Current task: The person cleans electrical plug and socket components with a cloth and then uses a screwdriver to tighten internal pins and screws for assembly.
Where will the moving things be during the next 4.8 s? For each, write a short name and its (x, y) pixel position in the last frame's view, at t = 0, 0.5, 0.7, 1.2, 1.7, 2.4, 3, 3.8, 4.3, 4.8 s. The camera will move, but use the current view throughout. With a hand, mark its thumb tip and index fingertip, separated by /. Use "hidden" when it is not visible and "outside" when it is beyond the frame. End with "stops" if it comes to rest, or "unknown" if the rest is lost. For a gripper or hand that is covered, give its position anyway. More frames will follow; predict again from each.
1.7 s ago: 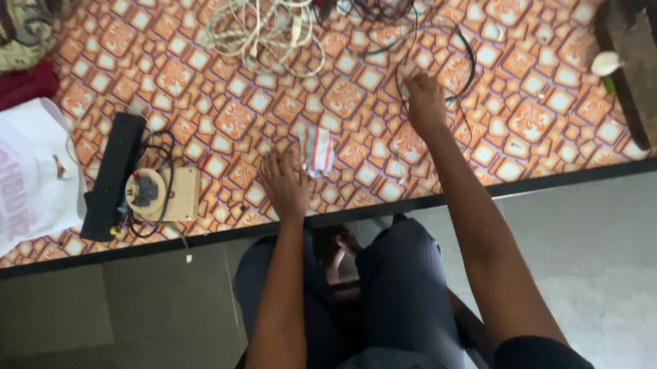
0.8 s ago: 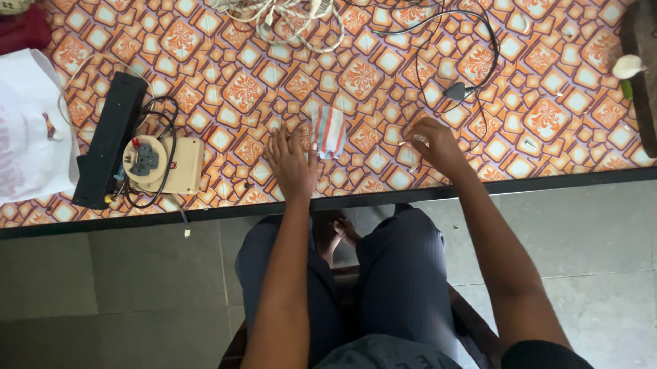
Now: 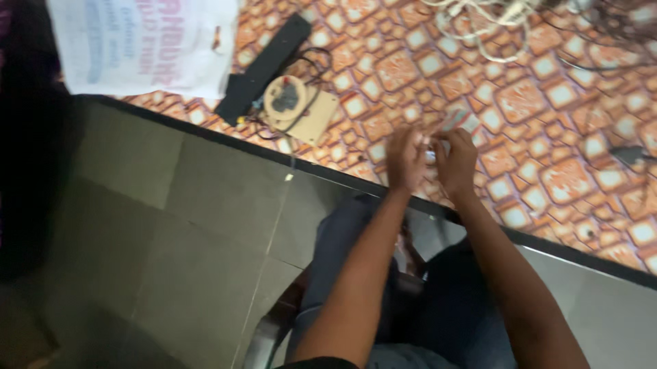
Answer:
striped white, red and grey cloth: (457, 123) (457, 123) (457, 123) (457, 123) (457, 123) (457, 123) (466, 146) outside outside outside
small white plastic plug part: (431, 156) hidden hidden hidden hidden (432, 150) (415, 165) (521, 164) outside outside
small metal plug pin: (427, 140) (367, 130) (338, 119) (264, 93) (267, 96) (227, 89) stops
left hand: (426, 139)/(421, 128) (382, 129)/(382, 127) (290, 109)/(288, 100) (274, 99)/(274, 87) (279, 102)/(281, 93) (422, 158)/(434, 134) (415, 158)/(411, 142) (495, 160)/(490, 153) outside outside
right hand: (435, 140)/(437, 134) (421, 142)/(423, 134) (427, 139)/(423, 133) (424, 141)/(423, 138) (424, 142)/(424, 139) (446, 144)/(444, 133) (425, 170)/(448, 137) outside outside outside

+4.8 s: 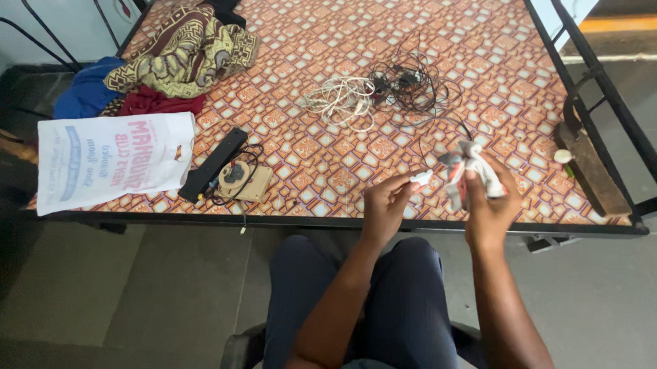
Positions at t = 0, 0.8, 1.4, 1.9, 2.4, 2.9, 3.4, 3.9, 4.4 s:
striped white, red and grey cloth: (471, 173) (438, 175) (390, 186) (371, 178) (367, 167) (360, 167) (352, 167) (371, 161) (396, 168)
small white plastic plug part: (421, 178) (409, 182) hidden hidden hidden (348, 176) (353, 173) stops
small metal plug pin: (520, 233) (520, 233) (520, 233) (520, 233) (520, 233) (520, 233) (520, 233) (520, 233) (535, 224)
left hand: (419, 186)/(422, 171) (400, 187)/(402, 174) (373, 191)/(373, 188) (359, 185)/(362, 184) (357, 186)/(357, 184) (347, 182)/(346, 179) (343, 177)/(346, 172) (353, 177)/(352, 177) (352, 178)/(352, 178)
right hand: (468, 172)/(480, 154) (429, 183)/(432, 161) (385, 196)/(380, 175) (369, 187)/(366, 167) (366, 181)/(370, 162) (361, 176)/(360, 157) (349, 174)/(349, 156) (368, 169)/(372, 154) (500, 218)/(519, 204)

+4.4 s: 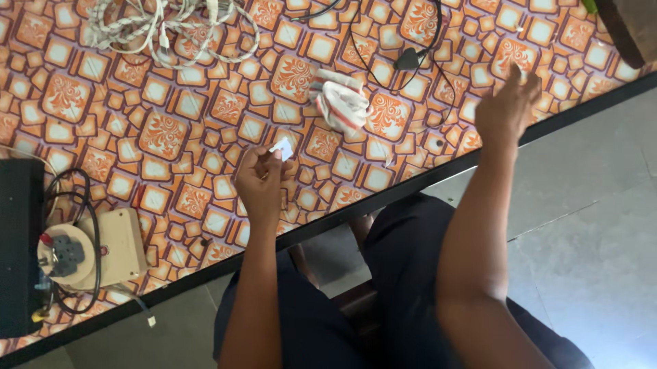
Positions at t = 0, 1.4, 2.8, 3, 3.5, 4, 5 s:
striped white, red and grey cloth: (340, 100) (340, 100) (340, 100) (340, 100) (340, 100) (334, 97) (317, 126)
small white plastic plug part: (281, 149) (284, 171) hidden hidden (284, 168) (303, 162) (281, 147)
small metal plug pin: (521, 75) hidden (43, 273) (49, 271) (58, 271) (68, 272) (68, 272)
left hand: (277, 153)/(276, 148) (291, 170)/(278, 151) (59, 268)/(50, 270) (67, 263)/(58, 267) (144, 202)/(124, 197) (308, 176)/(299, 153) (290, 165)/(274, 134)
right hand: (491, 101)/(514, 70) (449, 80)/(446, 75) (280, 160)/(272, 162) (280, 158)/(273, 160) (293, 136)/(283, 140) (337, 116)/(327, 90) (314, 132)/(310, 117)

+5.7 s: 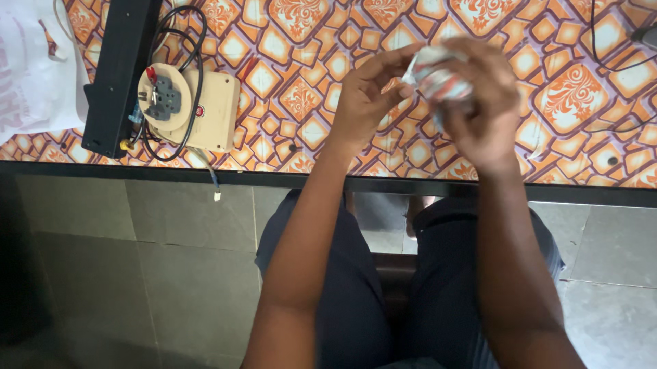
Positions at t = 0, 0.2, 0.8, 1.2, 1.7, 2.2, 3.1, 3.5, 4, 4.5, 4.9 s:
striped white, red and grey cloth: (445, 78) (452, 92) (459, 82) (452, 79) (440, 83) (445, 87) (458, 82) (452, 83) (433, 81) (433, 73) (434, 75)
left hand: (412, 90)/(414, 53) (414, 96)/(414, 55) (412, 93)/(407, 48) (415, 95)/(408, 51) (413, 89)/(414, 56) (418, 88)/(422, 49) (408, 77)/(413, 63) (414, 75)/(415, 61) (400, 66)/(419, 52) stops
right hand: (451, 89)/(449, 65) (449, 95)/(439, 79) (450, 98)/(439, 76) (449, 88)/(441, 66) (435, 96)/(437, 72) (440, 101)/(432, 82) (452, 89)/(443, 67) (444, 88)/(437, 65) (430, 98)/(421, 68) (430, 88)/(423, 57) (426, 89)/(420, 59)

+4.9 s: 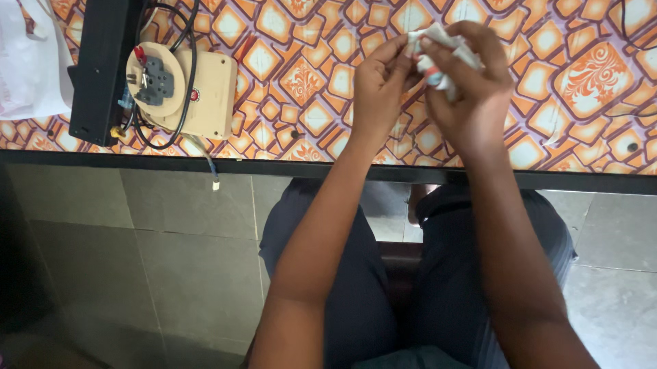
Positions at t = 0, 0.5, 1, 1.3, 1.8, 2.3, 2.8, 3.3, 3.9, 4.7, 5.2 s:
striped white, red and grey cloth: (443, 60) (443, 80) (452, 72) (464, 72) (473, 65) (464, 74) (455, 70) (483, 67) (456, 66) (481, 52) (487, 55)
small white plastic plug part: (416, 42) (416, 44) (419, 42) (424, 40) (436, 54) (424, 59) (416, 43) (433, 49) (437, 52) (443, 57) (444, 58)
left hand: (409, 51)/(421, 34) (401, 48)/(415, 43) (420, 59)/(417, 36) (418, 52)/(410, 32) (430, 61)/(422, 36) (418, 56)/(421, 44) (400, 45)/(402, 44) (422, 53)/(420, 48) (437, 63)/(419, 42) (436, 65)/(422, 51) (436, 64)/(434, 51)
right hand: (434, 76)/(429, 43) (431, 80)/(427, 57) (451, 80)/(441, 57) (465, 75)/(455, 51) (477, 67)/(469, 39) (448, 74)/(452, 48) (447, 78)/(446, 46) (464, 65)/(469, 34) (445, 68)/(459, 46) (481, 58)/(474, 29) (483, 47)/(483, 35)

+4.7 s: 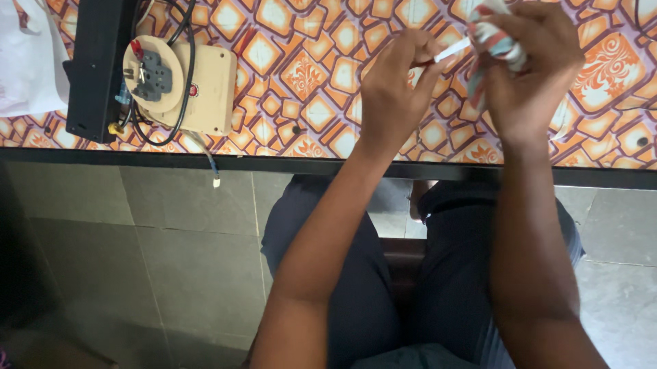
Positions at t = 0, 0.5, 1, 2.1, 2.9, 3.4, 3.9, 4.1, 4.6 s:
striped white, red and grey cloth: (494, 45) (500, 49) (467, 54) (481, 58) (495, 50) (471, 52) (454, 59) (476, 59) (444, 71)
small white plastic plug part: (453, 50) (453, 52) (434, 55) (438, 41) (456, 49) (441, 54) (427, 54) (437, 50) (426, 37)
left hand: (445, 58)/(430, 44) (446, 58)/(444, 44) (437, 56)/(435, 46) (428, 48)/(422, 10) (442, 58)/(446, 35) (432, 51)/(444, 24) (421, 44)/(443, 26) (424, 45)/(444, 28) (415, 34)/(428, 22)
right hand: (494, 51)/(487, 20) (496, 40)/(496, 27) (457, 70)/(458, 42) (468, 53)/(475, 28) (484, 38)/(491, 21) (464, 51)/(473, 24) (459, 63)/(452, 46) (467, 54)/(469, 39) (443, 83)/(443, 62)

